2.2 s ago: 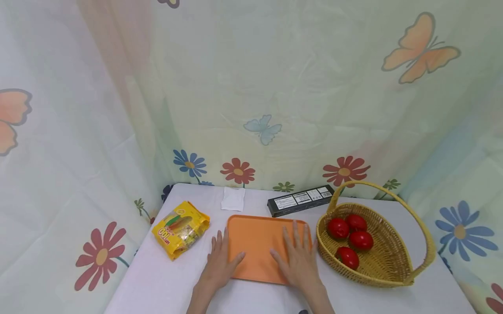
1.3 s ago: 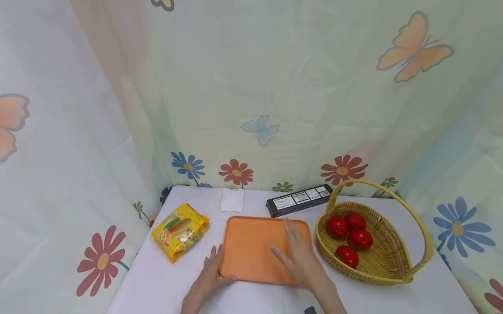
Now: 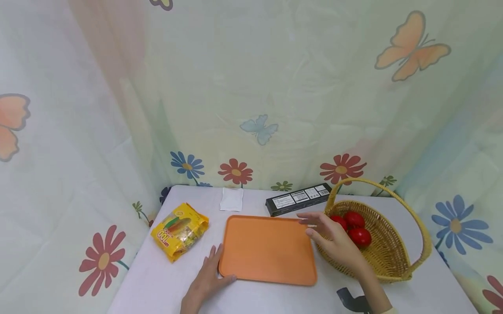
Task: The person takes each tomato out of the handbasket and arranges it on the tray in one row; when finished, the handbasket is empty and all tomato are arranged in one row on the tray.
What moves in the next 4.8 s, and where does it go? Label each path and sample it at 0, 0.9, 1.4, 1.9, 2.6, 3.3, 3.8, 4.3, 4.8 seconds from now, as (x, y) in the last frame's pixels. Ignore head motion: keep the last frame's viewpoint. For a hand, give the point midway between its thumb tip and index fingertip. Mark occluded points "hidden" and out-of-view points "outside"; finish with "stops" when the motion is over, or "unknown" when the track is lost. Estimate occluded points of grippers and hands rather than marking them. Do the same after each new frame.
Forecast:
right hand: (311, 222) (339, 217) (342, 211) (344, 210) (345, 218) (345, 224) (344, 225) stops

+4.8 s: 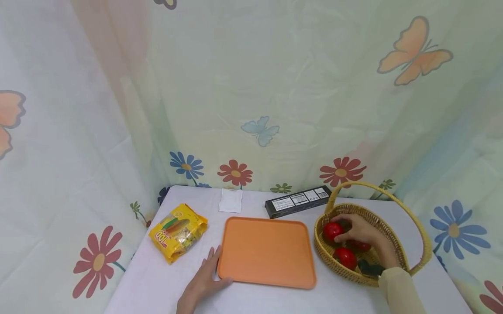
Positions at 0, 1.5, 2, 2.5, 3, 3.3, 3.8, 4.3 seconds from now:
red tomato: (333, 232) (330, 222) (317, 224) (299, 227) (281, 234) (271, 237) (261, 244) (254, 245)
right hand: (343, 231) (341, 217) (327, 218) (307, 222) (288, 230) (279, 233) (266, 244) (260, 245)

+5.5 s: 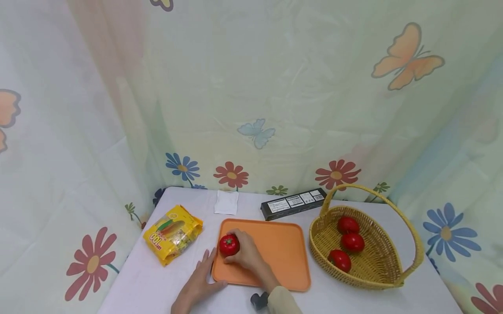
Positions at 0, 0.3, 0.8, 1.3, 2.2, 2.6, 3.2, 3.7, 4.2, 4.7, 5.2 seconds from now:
right hand: (236, 247) (236, 247) (235, 246) (234, 245) (256, 241) (283, 243) (337, 229) (352, 217) (348, 215) (353, 215) (355, 218)

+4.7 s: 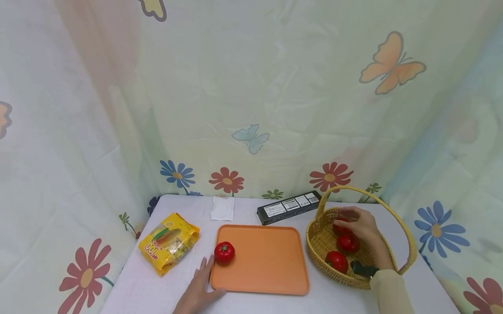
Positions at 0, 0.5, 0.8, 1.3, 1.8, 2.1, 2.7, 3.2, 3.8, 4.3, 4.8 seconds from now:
red tomato: (343, 228) (343, 228) (342, 226) (342, 227) (341, 228) (341, 228) (342, 224) (342, 221) (331, 221) (316, 226) (300, 230)
right hand: (348, 216) (350, 219) (350, 222) (352, 223) (352, 225) (353, 223) (353, 217) (352, 215) (341, 215) (325, 221) (309, 226)

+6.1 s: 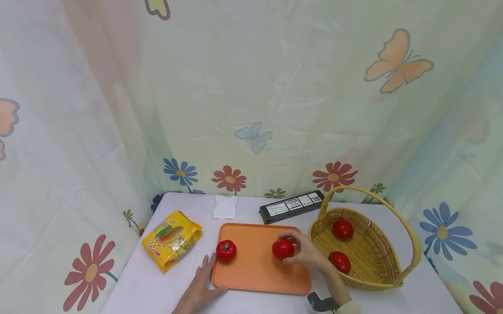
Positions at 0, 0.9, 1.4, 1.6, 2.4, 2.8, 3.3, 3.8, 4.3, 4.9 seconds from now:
red tomato: (283, 249) (272, 253) (264, 253) (262, 253) (257, 252) (255, 253) (253, 253) stops
right hand: (290, 248) (281, 255) (271, 255) (269, 254) (262, 254) (261, 255) (259, 252) stops

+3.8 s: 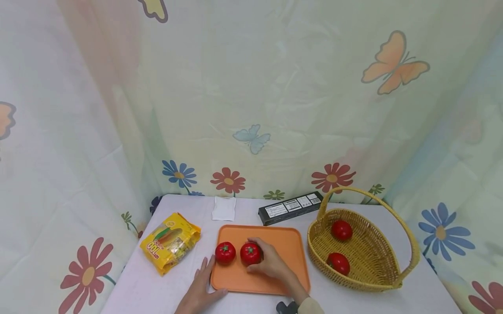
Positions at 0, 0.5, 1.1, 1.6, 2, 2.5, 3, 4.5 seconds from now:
right hand: (257, 254) (256, 253) (255, 253) (256, 253) (259, 252) (268, 249) (284, 259) (344, 222)

